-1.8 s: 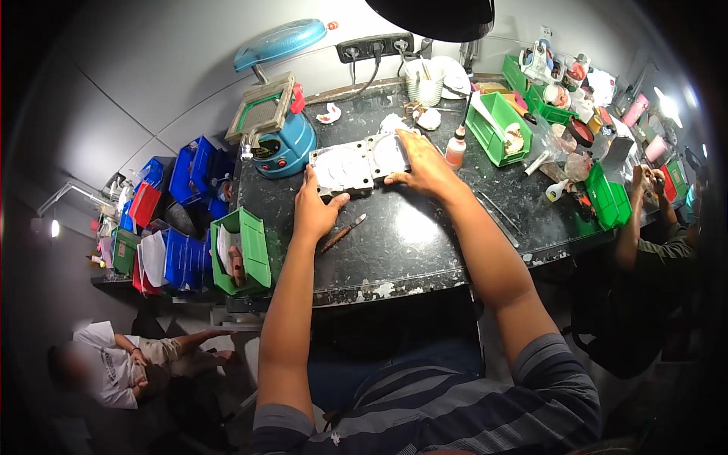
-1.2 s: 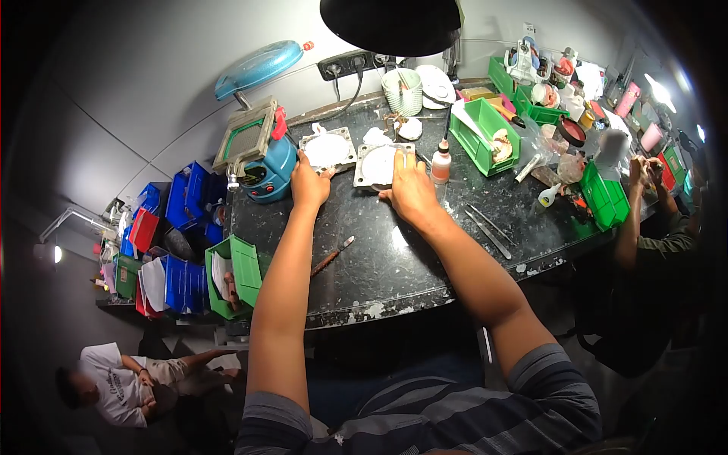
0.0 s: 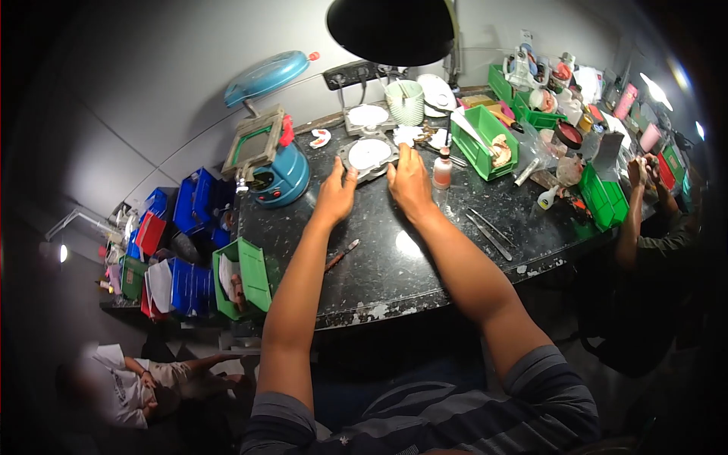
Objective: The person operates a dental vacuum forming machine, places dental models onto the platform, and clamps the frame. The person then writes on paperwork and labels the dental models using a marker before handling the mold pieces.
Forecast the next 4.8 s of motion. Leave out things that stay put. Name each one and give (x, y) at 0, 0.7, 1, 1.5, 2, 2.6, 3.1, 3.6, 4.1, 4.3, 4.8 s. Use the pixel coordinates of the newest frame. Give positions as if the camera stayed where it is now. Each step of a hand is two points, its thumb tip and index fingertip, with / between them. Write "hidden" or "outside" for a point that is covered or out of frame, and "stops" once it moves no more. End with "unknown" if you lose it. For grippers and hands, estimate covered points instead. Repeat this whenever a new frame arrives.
blue vacuum forming machine: (276, 174) (279, 173) (274, 173) (294, 199) stops
green bin with dental models and paper: (241, 279) (241, 279) (241, 279) (241, 279) (241, 279) (240, 278) (266, 301) (268, 295) (268, 292) stops
wooden-handled wax knife: (341, 255) (341, 255) (341, 255) (341, 255) (322, 268) (419, 208) stops
small white scrap: (308, 260) (308, 260) (308, 260) (308, 260) (349, 235) (398, 205) stops
left hand: (353, 166)/(335, 155) (240, 184)/(248, 184) (235, 178)/(244, 170) (249, 210)/(258, 204) (265, 252)/(276, 238) (223, 289)/(209, 285) (272, 322)/(258, 302) (276, 314)/(249, 302) (278, 315)/(266, 301) (287, 312)/(259, 312) (297, 318)/(264, 321)
right hand: (391, 162)/(401, 143) (335, 154)/(340, 146) (286, 149)/(298, 141) (306, 170)/(311, 161) (324, 276)/(307, 271) (378, 246)/(369, 228) (277, 287)/(288, 281) (276, 282)/(288, 273) (296, 304)/(323, 289) (366, 271)/(392, 269) (376, 276)/(389, 274)

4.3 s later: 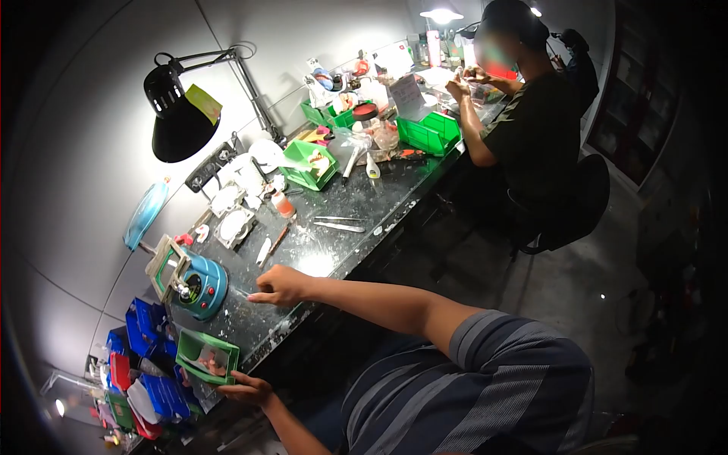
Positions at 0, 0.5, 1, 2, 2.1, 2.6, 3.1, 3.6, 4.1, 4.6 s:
right hand: (250, 298)/(273, 291) (266, 302)/(277, 297) stops

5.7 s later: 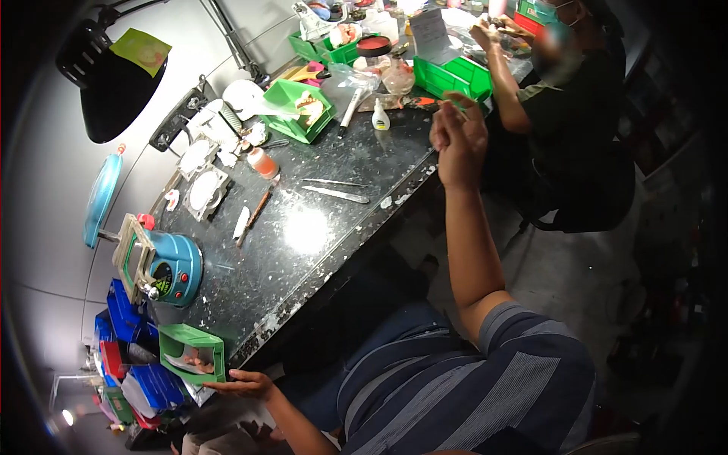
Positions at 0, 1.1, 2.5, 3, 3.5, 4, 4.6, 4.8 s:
clear square plastic sheet: (199, 333) (199, 333) (199, 333) (199, 333) (199, 333) (199, 333) (170, 325) (161, 334)
right hand: (445, 102)/(445, 92) (505, 92)/(503, 84) (318, 255)/(311, 246) (305, 272)/(305, 264) (306, 270)/(305, 263) (307, 266)/(307, 259) (174, 342)/(186, 329) (151, 345)/(162, 340)

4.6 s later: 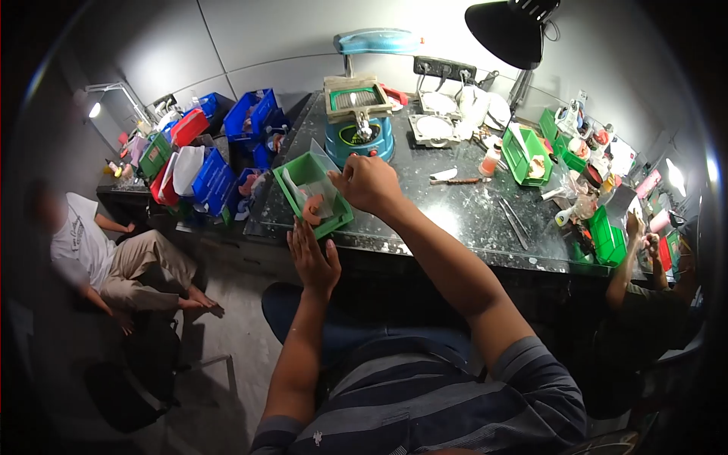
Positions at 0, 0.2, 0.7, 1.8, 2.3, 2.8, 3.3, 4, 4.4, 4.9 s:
clear square plastic sheet: (324, 163) (319, 156) (427, 93) (358, 97) (356, 97) (357, 98) (358, 97) (360, 93) (360, 93) (362, 86)
left hand: (329, 239)/(306, 217) (329, 238)/(304, 216) (292, 182)/(271, 161) (329, 46)/(315, 62) (329, 49)/(311, 63) (329, 49)/(312, 65) (327, 49)/(311, 60) (327, 47)/(313, 55) (330, 54)/(319, 59) (328, 51)/(335, 79)
right hand: (334, 174)/(351, 179) (329, 153)/(338, 161) (467, 105)/(464, 114) (378, 92)/(384, 112) (373, 107)/(382, 92) (363, 116)/(366, 101) (360, 115)/(368, 103) (402, 94)/(402, 104) (397, 119)/(397, 125) (394, 127)/(402, 133)

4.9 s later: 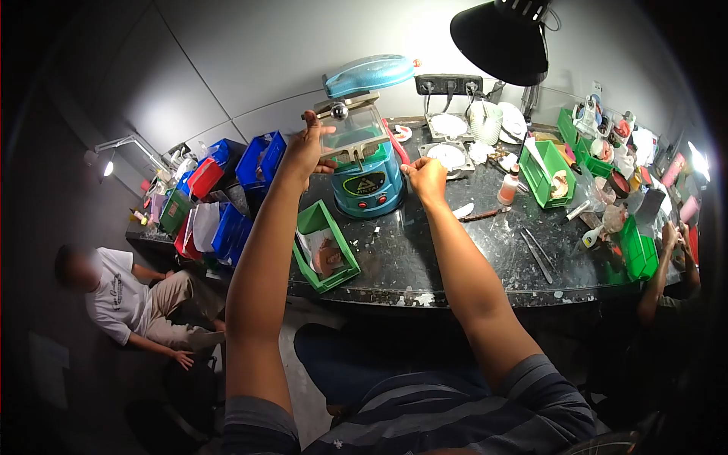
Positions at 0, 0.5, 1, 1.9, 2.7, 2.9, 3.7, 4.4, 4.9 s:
blue vacuum forming machine: (366, 181) (369, 181) (365, 180) (364, 181) (364, 180) (363, 181) (359, 183) (354, 186) (350, 188)
clear square plastic sheet: (354, 135) (354, 131) (350, 130) (350, 125) (349, 125) (348, 125) (346, 125) (341, 127) (338, 127)
left hand: (309, 105)/(328, 127) (309, 102)/(332, 134) (307, 104)/(334, 135) (317, 127)/(324, 141) (324, 135)/(323, 144) (313, 138)/(316, 146) (315, 136)/(324, 144) (315, 129)/(328, 144) (322, 130)/(330, 137)
right hand: (402, 164)/(412, 169) (387, 125)/(386, 141) (384, 130)/(382, 147) (380, 131)/(382, 146) (393, 129)/(386, 145) (395, 127)/(386, 141) (360, 150)/(382, 174) (341, 159)/(370, 158) (369, 145)/(365, 126)

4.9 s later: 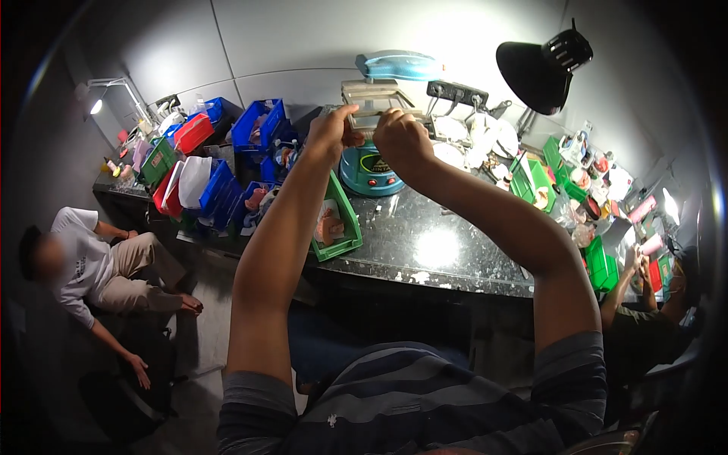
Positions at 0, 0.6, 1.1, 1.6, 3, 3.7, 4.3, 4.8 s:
left hand: (355, 104)/(357, 112) (357, 109)/(356, 117) (360, 114)/(357, 121) (359, 113)/(355, 119) (355, 112)/(351, 117) (353, 104)/(349, 110) (353, 107)/(351, 114) (345, 114)/(345, 120)
right hand: (399, 128)/(400, 110) (394, 141)/(402, 138) (391, 113)/(375, 151) (390, 126)/(380, 137) (421, 142)/(421, 153) (405, 153)/(413, 167) (405, 152)/(409, 150) (408, 149)/(410, 152)

